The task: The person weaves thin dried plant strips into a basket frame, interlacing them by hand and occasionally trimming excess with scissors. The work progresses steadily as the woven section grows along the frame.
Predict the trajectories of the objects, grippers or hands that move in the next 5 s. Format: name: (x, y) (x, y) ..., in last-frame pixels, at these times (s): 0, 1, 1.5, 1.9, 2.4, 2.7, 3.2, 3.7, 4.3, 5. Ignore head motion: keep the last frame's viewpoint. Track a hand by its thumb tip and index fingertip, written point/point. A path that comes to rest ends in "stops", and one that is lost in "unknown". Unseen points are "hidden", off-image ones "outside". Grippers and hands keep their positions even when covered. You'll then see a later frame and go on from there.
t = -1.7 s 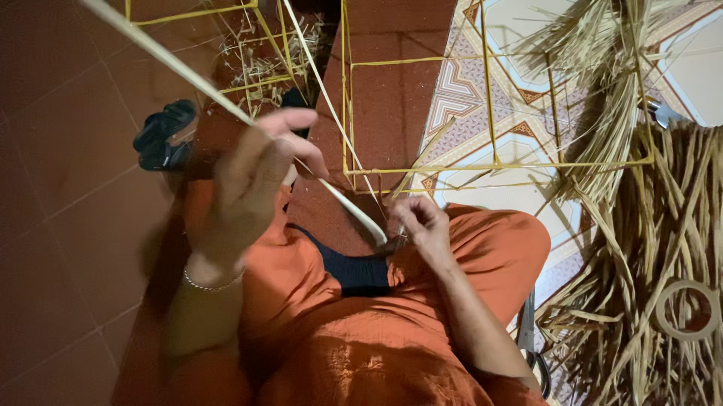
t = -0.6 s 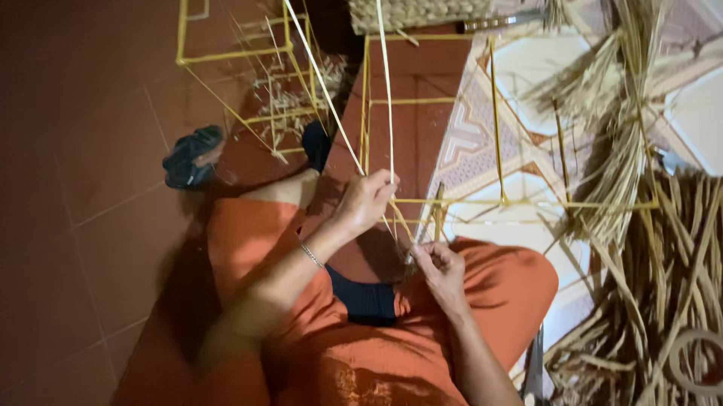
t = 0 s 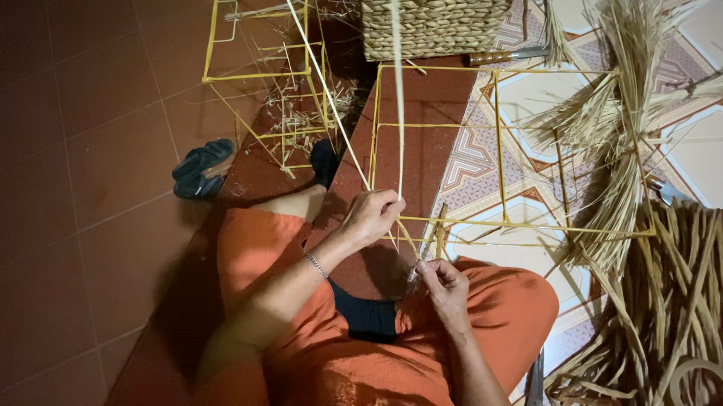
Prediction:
pale dried plant strip: (399, 79) (389, 153) (375, 142) (372, 144) (369, 147) (356, 140) (379, 144) (380, 137) (363, 135) (389, 135)
yellow-brown binding strip: (412, 246) (498, 232) (469, 181) (411, 152) (439, 223) (439, 223) (415, 235) (414, 234) (412, 230) (423, 236)
left hand: (401, 203)/(398, 204) (395, 202)/(393, 199) (398, 214)/(397, 209) (394, 218)/(401, 214) (397, 223)/(403, 216) (399, 217)/(403, 216) (397, 219)/(393, 226) (405, 203)/(397, 212) (398, 214)/(402, 213) (390, 223)/(399, 212)
right hand: (423, 267)/(421, 275) (519, 235)/(502, 244) (486, 145)/(474, 153) (447, 128)/(420, 136) (412, 243)/(416, 233) (399, 239)/(400, 237) (403, 240)/(415, 235) (388, 237)/(377, 236) (389, 235)/(381, 236) (413, 240)/(413, 255)

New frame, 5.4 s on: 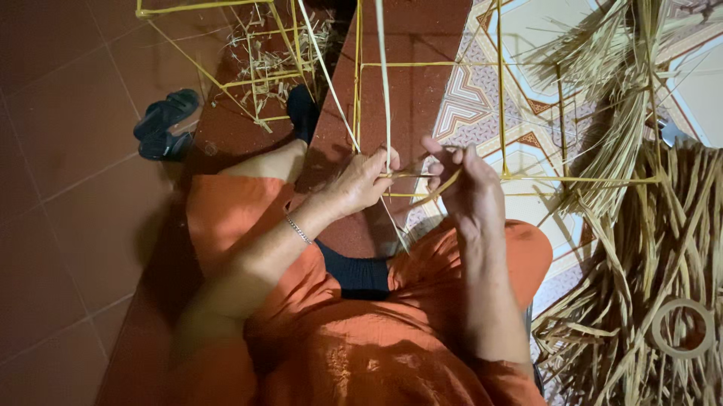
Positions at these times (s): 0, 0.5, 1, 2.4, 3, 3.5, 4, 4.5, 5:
pale dried plant strip: (384, 73) (459, 68) (407, 67) (412, 67) (408, 59) stops
yellow-brown binding strip: (445, 184) (440, 132) (432, 173) (424, 138) (414, 170) (422, 195) stops
left hand: (391, 179)/(392, 164) (395, 174)/(399, 169) (396, 177)/(398, 179) (394, 177)/(398, 176) (378, 165)/(383, 157) (382, 174)/(402, 167) stops
right hand: (475, 147)/(457, 161) (479, 92)/(453, 102) (459, 159)/(447, 178) (438, 168)/(434, 177) (406, 193)/(411, 191) (550, 226)/(547, 223) (583, 213)/(583, 220) (570, 216)/(569, 224) (568, 230)/(565, 237)

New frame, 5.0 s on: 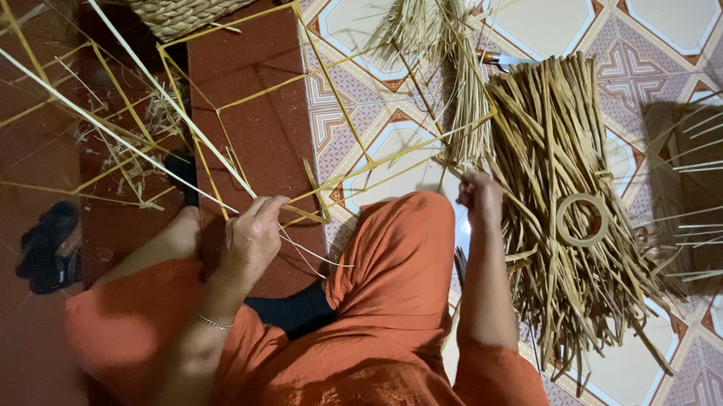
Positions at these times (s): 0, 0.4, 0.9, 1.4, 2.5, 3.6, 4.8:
pale dried plant strip: (463, 164) (434, 200) (425, 211) (30, 152) (243, 127) (239, 123) (245, 121)
yellow-brown binding strip: (312, 217) (312, 217) (312, 217) (308, 208) (330, 206) (301, 137) (304, 216)
left hand: (271, 209)/(284, 196) (316, 220)/(317, 217) (379, 247)/(385, 246) (157, 221)/(140, 209) (277, 175)/(273, 174) (293, 193)/(287, 185) (294, 193)/(297, 192)
right hand: (469, 175)/(469, 182) (408, 278)/(405, 276) (305, 339)/(300, 338) (317, 219)/(315, 195) (368, 203)/(366, 212) (328, 96)/(298, 118) (307, 215)/(312, 211)

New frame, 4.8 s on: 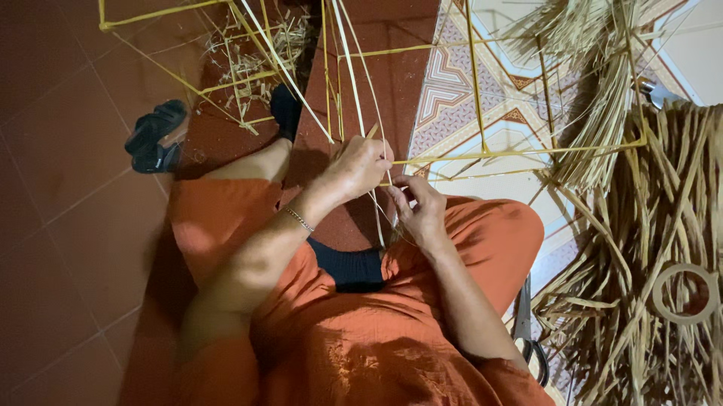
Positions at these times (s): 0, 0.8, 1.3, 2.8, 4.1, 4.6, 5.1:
pale dried plant strip: (368, 77) (311, 61) (381, 57) (423, 53) (346, 53) stops
yellow-brown binding strip: (395, 186) (400, 186) (411, 152) (416, 144) (436, 191) stops
left hand: (387, 161)/(389, 162) (380, 168)/(400, 140) (389, 165)/(394, 149) (395, 169)/(398, 162) (381, 163)/(401, 155) stops
right hand: (392, 187)/(398, 184) (403, 186)/(403, 192) (411, 138)/(426, 138) (419, 129)/(431, 122) (449, 196)/(454, 196) (590, 187)/(590, 188) (577, 197)/(577, 199)

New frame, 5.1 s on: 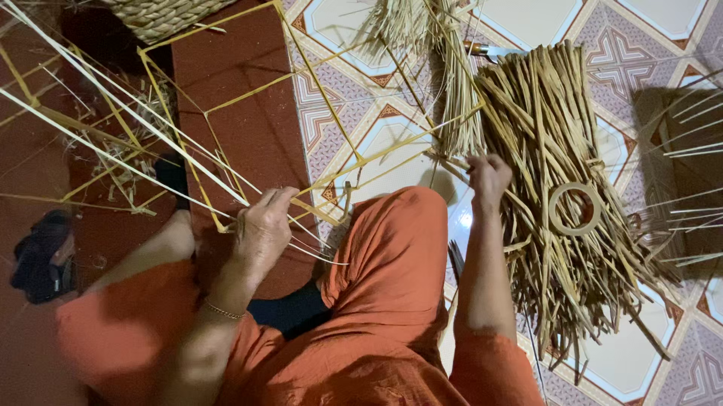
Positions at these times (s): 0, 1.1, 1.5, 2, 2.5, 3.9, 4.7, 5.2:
pale dried plant strip: (470, 152) (376, 200) (86, 138) (229, 99) (244, 107) (172, 119) (240, 82) (243, 93)
yellow-brown binding strip: (328, 217) (328, 217) (301, 212) (306, 216) (308, 207) (305, 178) (300, 208) (299, 211)
left hand: (279, 203)/(292, 188) (330, 251)/(334, 250) (180, 193)/(168, 176) (256, 152)/(260, 146) (280, 180)/(277, 167) (294, 187)/(294, 182) (300, 188)/(305, 176) (304, 188)/(297, 187)
right hand: (472, 160)/(473, 161) (315, 290)/(311, 283) (317, 216)/(319, 195) (325, 220)/(326, 219) (334, 212)/(335, 211) (332, 140)/(304, 150) (314, 206)/(318, 205) (311, 210)/(313, 208)

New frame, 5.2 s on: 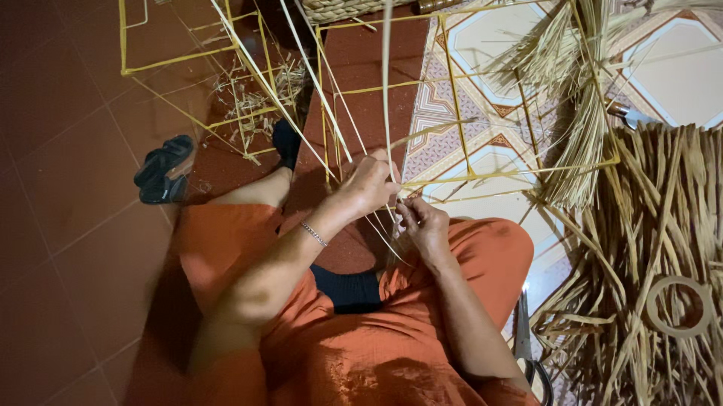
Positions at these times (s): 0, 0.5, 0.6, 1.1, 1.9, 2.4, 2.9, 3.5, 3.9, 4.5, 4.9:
pale dried plant strip: (385, 85) (351, 91) (350, 89) (393, 93) (364, 95) (396, 96) (330, 112) (335, 102) (351, 95) (378, 91) (387, 92)
yellow-brown binding strip: (401, 201) (393, 199) (394, 198) (397, 198) (405, 204) (408, 203) (399, 199) (407, 194) (404, 205) (415, 186) (427, 187)
left hand: (404, 184)/(398, 181) (396, 183)/(399, 178) (395, 177)/(397, 176) (402, 176)/(406, 180) (397, 180)/(405, 179) (397, 181)/(406, 184) (385, 172)/(387, 171) (398, 181)/(399, 179) (399, 181)/(401, 183) (395, 195)/(402, 179) (401, 191)/(401, 176)
right hand: (399, 206)/(401, 205) (391, 208)/(391, 198) (393, 206)/(390, 201) (397, 204)/(404, 208) (413, 208)/(418, 205) (417, 203)/(414, 213) (404, 198)/(403, 195) (413, 201)/(415, 194) (404, 210)/(410, 204) (423, 186)/(431, 185) (436, 188)/(446, 189)

